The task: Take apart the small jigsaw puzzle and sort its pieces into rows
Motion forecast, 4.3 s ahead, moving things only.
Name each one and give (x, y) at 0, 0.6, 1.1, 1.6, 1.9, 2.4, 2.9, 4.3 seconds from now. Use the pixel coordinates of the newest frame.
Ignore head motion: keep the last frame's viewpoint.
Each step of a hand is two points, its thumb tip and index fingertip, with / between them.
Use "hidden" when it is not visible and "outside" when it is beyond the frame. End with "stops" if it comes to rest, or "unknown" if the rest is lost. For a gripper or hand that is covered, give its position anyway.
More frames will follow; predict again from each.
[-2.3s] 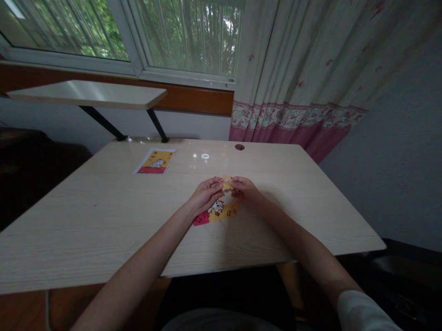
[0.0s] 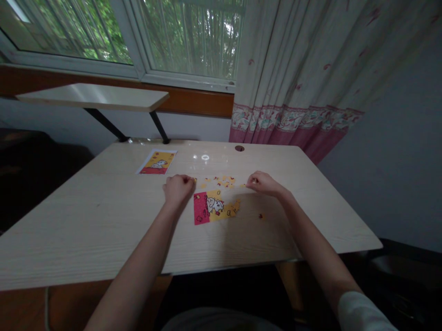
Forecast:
left hand: (193, 179)/(190, 181) (206, 184)/(207, 184) (199, 182)/(198, 184) (210, 186)/(213, 185) (227, 197)/(227, 195) (222, 189)/(221, 190) (224, 189)/(223, 192) (202, 183)/(204, 186)
right hand: (248, 186)/(249, 187) (246, 191)/(246, 191) (235, 192)/(234, 189) (242, 208)/(241, 201) (231, 196)/(233, 194) (230, 189)/(231, 184) (231, 189)/(231, 184) (238, 183)/(239, 181)

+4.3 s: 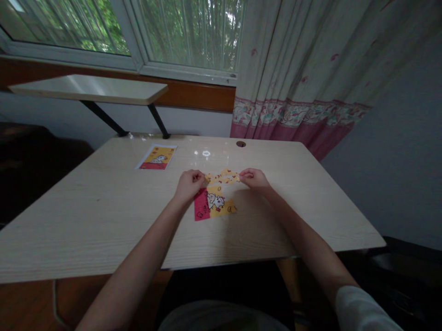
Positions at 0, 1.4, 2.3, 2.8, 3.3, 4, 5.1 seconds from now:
left hand: (203, 179)/(205, 182) (217, 190)/(217, 186) (218, 199)/(217, 186) (217, 199)/(217, 186) (218, 198)/(217, 186) (227, 188)/(221, 190) (217, 180)/(214, 177)
right hand: (240, 179)/(240, 177) (232, 212)/(228, 199) (234, 211)/(227, 206) (233, 211)/(228, 207) (235, 211)/(229, 210) (224, 184)/(230, 181) (241, 169)/(240, 170)

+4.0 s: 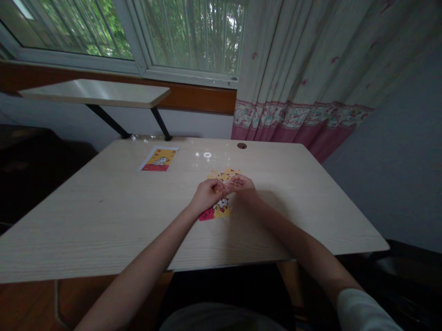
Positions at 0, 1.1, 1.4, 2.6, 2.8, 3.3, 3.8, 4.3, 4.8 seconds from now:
small red and yellow jigsaw puzzle: (217, 206) (217, 206) (217, 206) (218, 203) (221, 205) (223, 206) (223, 207) (218, 198) (219, 194)
left hand: (229, 190)/(222, 192) (218, 181)/(215, 178) (207, 181)/(206, 176) (211, 204)/(208, 190) (214, 205)/(210, 193) (215, 206)/(212, 195) (217, 208)/(214, 198) (217, 192)/(217, 183) (215, 186)/(217, 175)
right hand: (225, 185)/(232, 183) (242, 171)/(241, 172) (242, 174)/(239, 172) (224, 208)/(225, 188) (229, 210)/(231, 191) (228, 200)/(224, 191) (230, 203)/(227, 193) (231, 193)/(228, 189) (231, 184)/(230, 179)

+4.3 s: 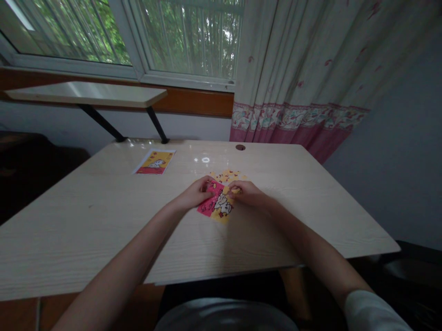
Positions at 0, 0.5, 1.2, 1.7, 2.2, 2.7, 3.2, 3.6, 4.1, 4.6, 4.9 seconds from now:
small red and yellow jigsaw puzzle: (217, 200) (218, 197) (217, 200) (217, 200) (220, 199) (221, 199) (222, 193) (221, 187) stops
left hand: (216, 195)/(216, 186) (214, 188)/(216, 177) (227, 190)/(223, 190) (198, 184)/(198, 185) (218, 207)/(210, 196) (220, 208)/(215, 194) (221, 201)/(218, 189) (223, 180)/(221, 179) (223, 176)/(221, 179) (224, 178)/(221, 179) (226, 180)/(220, 179)
right hand: (230, 196)/(227, 192) (230, 186)/(228, 182) (224, 188)/(227, 184) (233, 183)/(234, 183) (222, 191)/(222, 186) (225, 187)/(225, 186) (225, 183)/(224, 177) (229, 176)/(230, 175) (230, 174)/(228, 177) (227, 179)/(227, 178) (231, 178)/(226, 179)

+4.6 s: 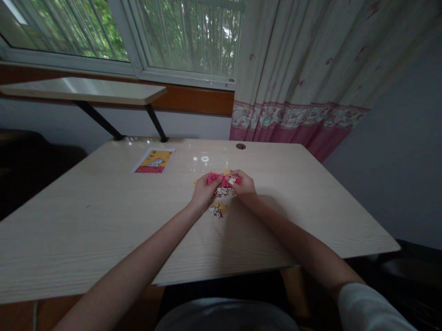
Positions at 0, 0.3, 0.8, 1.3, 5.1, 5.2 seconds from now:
small red and yellow jigsaw puzzle: (223, 185) (223, 184) (218, 183) (221, 188) (216, 192) (216, 192)
left hand: (225, 178)/(222, 179) (227, 180)/(221, 178) (222, 187)/(218, 184) (217, 179)/(215, 175) stops
right hand: (227, 179)/(228, 177) (232, 178)/(227, 178) (240, 178)/(233, 175) (237, 171)/(234, 175) (240, 178)/(244, 179) (243, 177)/(245, 178)

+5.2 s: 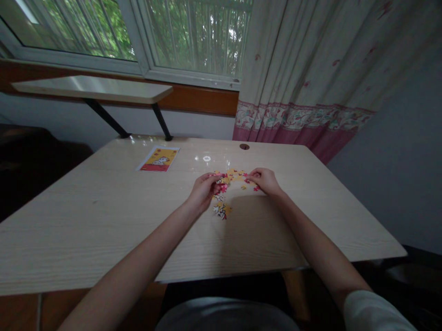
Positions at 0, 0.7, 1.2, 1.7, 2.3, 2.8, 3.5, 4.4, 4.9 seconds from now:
left hand: (222, 177)/(220, 178) (229, 180)/(224, 180) (233, 180)/(224, 180) (227, 177)/(224, 176) (231, 180)/(226, 178) (228, 180)/(224, 180) (206, 177)/(204, 179) (230, 184)/(230, 185) (202, 178)/(202, 177)
right hand: (247, 178)/(249, 178) (232, 181)/(234, 179) (234, 180)/(238, 180) (237, 182)/(237, 184) (229, 181)/(232, 181) (237, 177)/(237, 178) (234, 185)/(232, 179) (230, 180)/(233, 179) (235, 183)/(234, 183)

